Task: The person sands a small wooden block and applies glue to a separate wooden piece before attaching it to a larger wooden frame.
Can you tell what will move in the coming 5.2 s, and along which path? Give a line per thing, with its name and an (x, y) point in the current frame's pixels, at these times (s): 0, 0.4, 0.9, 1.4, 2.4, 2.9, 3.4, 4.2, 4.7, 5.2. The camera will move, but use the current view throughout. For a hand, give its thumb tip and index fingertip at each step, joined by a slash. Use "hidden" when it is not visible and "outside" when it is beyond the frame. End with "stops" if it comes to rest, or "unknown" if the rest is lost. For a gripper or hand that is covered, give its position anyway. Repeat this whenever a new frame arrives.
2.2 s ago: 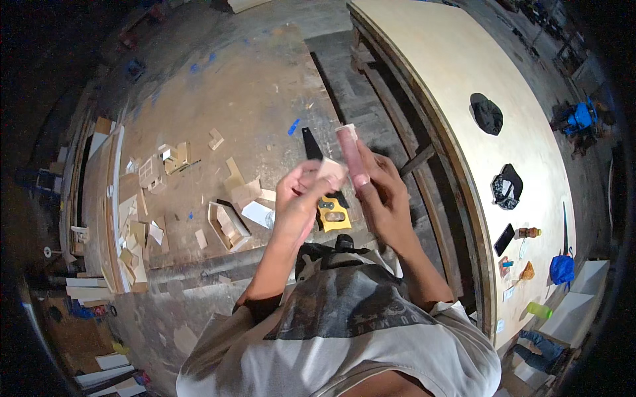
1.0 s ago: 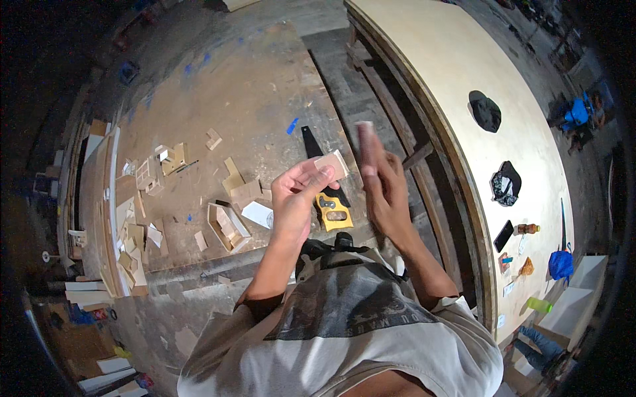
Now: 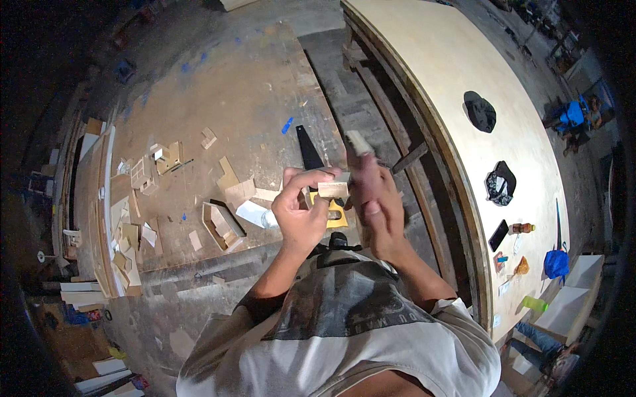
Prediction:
small wooden block: (333, 190) (345, 186) (339, 175) (337, 174) (295, 157) (273, 173) (286, 167) (361, 165) (377, 164) (377, 171)
sanding block with reddish sandpaper: (363, 171) (368, 167) (363, 170) (358, 165) (324, 183) (287, 180) (309, 170) (389, 166) (393, 173) (399, 178)
left hand: (328, 189)/(323, 179) (328, 197)/(342, 183) (338, 184)/(333, 166) (332, 178)/(329, 161) (295, 165)/(287, 146) (267, 181)/(265, 163) (279, 167)/(280, 152) (357, 158)/(349, 148) (386, 172)/(370, 154) (361, 185)/(374, 167)
right hand: (366, 203)/(358, 171) (380, 185)/(360, 167) (357, 192)/(385, 147) (355, 190)/(358, 145) (321, 189)/(321, 164) (282, 199)/(299, 152) (313, 186)/(317, 145) (391, 186)/(394, 144) (400, 179)/(381, 171) (408, 183)/(390, 170)

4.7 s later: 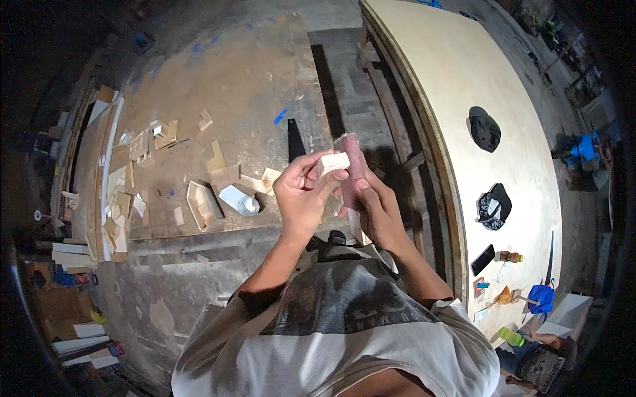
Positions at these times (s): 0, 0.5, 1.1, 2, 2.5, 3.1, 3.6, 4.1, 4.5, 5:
small wooden block: (335, 164) (333, 171) (329, 177) (321, 176) (342, 178) (333, 190) (337, 200) (329, 191) (327, 180) (325, 180)
sanding block with reddish sandpaper: (352, 176) (357, 182) (349, 185) (349, 176) (370, 185) (361, 185) (366, 184) (350, 195) (362, 182) (349, 185)
left hand: (343, 173)/(329, 153) (317, 183)/(326, 167) (323, 181)/(306, 149) (323, 180)/(297, 149) (333, 190)/(314, 161) (333, 205)/(323, 184) (331, 212)/(327, 194) (327, 192)/(328, 191) (323, 190)/(324, 176) (322, 189)/(319, 174)
right hand: (357, 183)/(341, 172) (365, 188)/(350, 172) (349, 203)/(354, 166) (347, 200)/(362, 156) (368, 200)/(360, 170) (356, 217)/(362, 176) (362, 211)/(365, 187) (355, 216)/(359, 177) (359, 201)/(365, 165) (349, 209)/(349, 172)

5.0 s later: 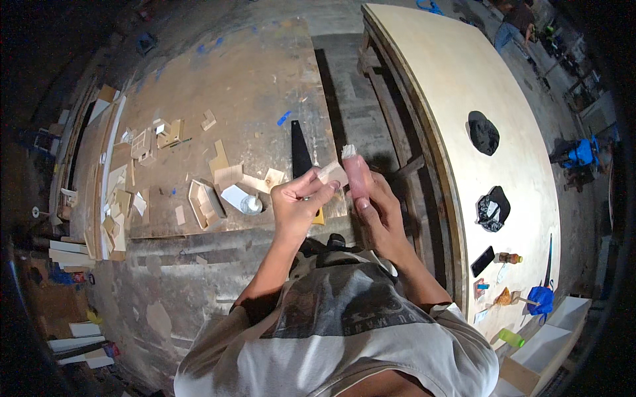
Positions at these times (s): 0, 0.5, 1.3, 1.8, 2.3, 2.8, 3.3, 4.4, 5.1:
small wooden block: (333, 176) (329, 190) (344, 171) (341, 170) (336, 166) (331, 161) (326, 156) (335, 186) (331, 191)
sanding block with reddish sandpaper: (357, 180) (349, 181) (369, 158) (363, 157) (354, 168) (345, 156) (349, 167) (359, 174) (364, 180)
left hand: (330, 185)/(327, 171) (334, 200)/(331, 184) (342, 182)/(338, 164) (339, 168)/(340, 161) (333, 161)/(343, 160) (327, 162)/(337, 162) (332, 161)/(326, 154) (329, 181)/(334, 177) (327, 184)/(332, 184)
right hand: (357, 203)/(357, 168) (355, 216)/(355, 169) (367, 177)/(376, 143) (359, 185)/(362, 155) (355, 196)/(361, 150) (344, 184)/(353, 139) (355, 180)/(356, 144) (357, 195)/(366, 158) (358, 205)/(368, 165)

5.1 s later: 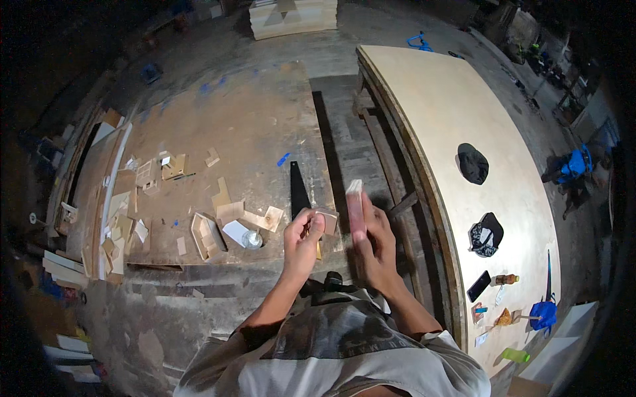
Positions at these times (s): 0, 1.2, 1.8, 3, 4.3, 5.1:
small wooden block: (327, 222) hidden hidden (311, 192) (198, 235) (203, 238)
sanding block with reddish sandpaper: (356, 211) (334, 219) (343, 206) (348, 208) (289, 228) (293, 232)
left hand: (324, 216)/(328, 216) (306, 201)/(317, 207) (308, 202)/(316, 202) (305, 197)/(303, 188) (196, 238)/(196, 231) (198, 239)/(200, 236)
right hand: (351, 233)/(359, 198) (342, 238)/(347, 196) (351, 236)/(348, 194) (360, 195)/(339, 201) (278, 218)/(282, 201) (208, 241)/(207, 236)

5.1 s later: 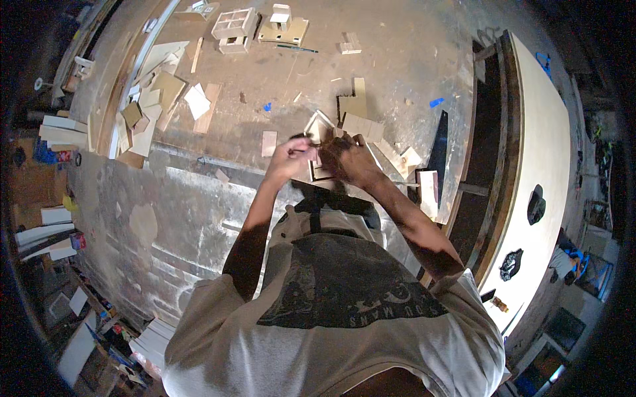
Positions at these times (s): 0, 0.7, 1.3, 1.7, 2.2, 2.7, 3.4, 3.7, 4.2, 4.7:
small wooden block: (320, 152) (329, 146) (323, 146) (320, 136) (319, 134) (319, 134) (336, 159) (362, 172) (368, 179) hidden
left hand: (313, 152)/(311, 145) (276, 152)/(277, 148) (279, 156)/(281, 154) (280, 159)/(285, 158) (289, 166)/(293, 167) (286, 163)/(290, 164) (328, 158)/(330, 149) (360, 179)/(363, 162) (372, 189)/(371, 170) (383, 200)/(372, 174)
right hand: (331, 163)/(329, 153) (329, 162)/(332, 155) (328, 154)/(327, 140) (326, 145)/(323, 130) (325, 141)/(320, 126) (326, 141)/(321, 127) (341, 172)/(343, 150) (367, 188)/(370, 167) (416, 195)/(423, 184) (397, 188)/(399, 179)

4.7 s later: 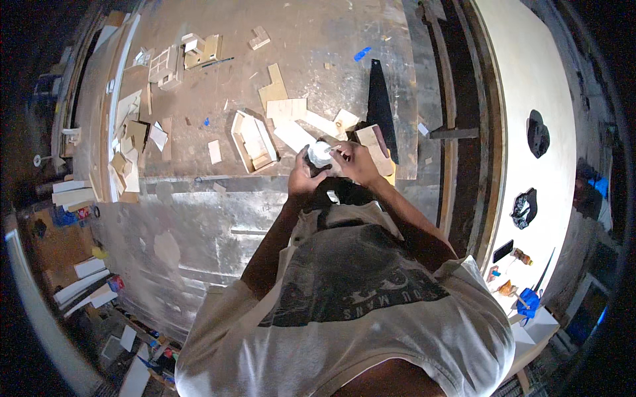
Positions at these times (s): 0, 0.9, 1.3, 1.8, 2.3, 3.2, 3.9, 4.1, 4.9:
small wooden block: hidden hidden hidden (282, 114) (318, 118) (317, 120) (339, 115) (346, 117) (343, 107)
wooden glue applicator stick: (335, 153) (335, 144) (356, 144) (389, 96) (402, 112) (394, 153) (392, 145) (389, 128) (389, 124)
left hand: (328, 171)/(311, 149) (331, 164)/(312, 147) (305, 179)/(296, 168) (267, 142)/(283, 84) (317, 126)/(317, 90) (294, 142)/(316, 89) (299, 117)/(338, 84) (310, 113)/(347, 85) (318, 121)/(330, 75)
right hand: (333, 155)/(334, 145) (344, 142)/(344, 142) (376, 143)/(372, 144) (411, 130)/(385, 112) (423, 142)/(396, 135) (432, 173)/(430, 155) (427, 163)/(420, 146) (427, 156)/(423, 139) (422, 151)/(415, 133)

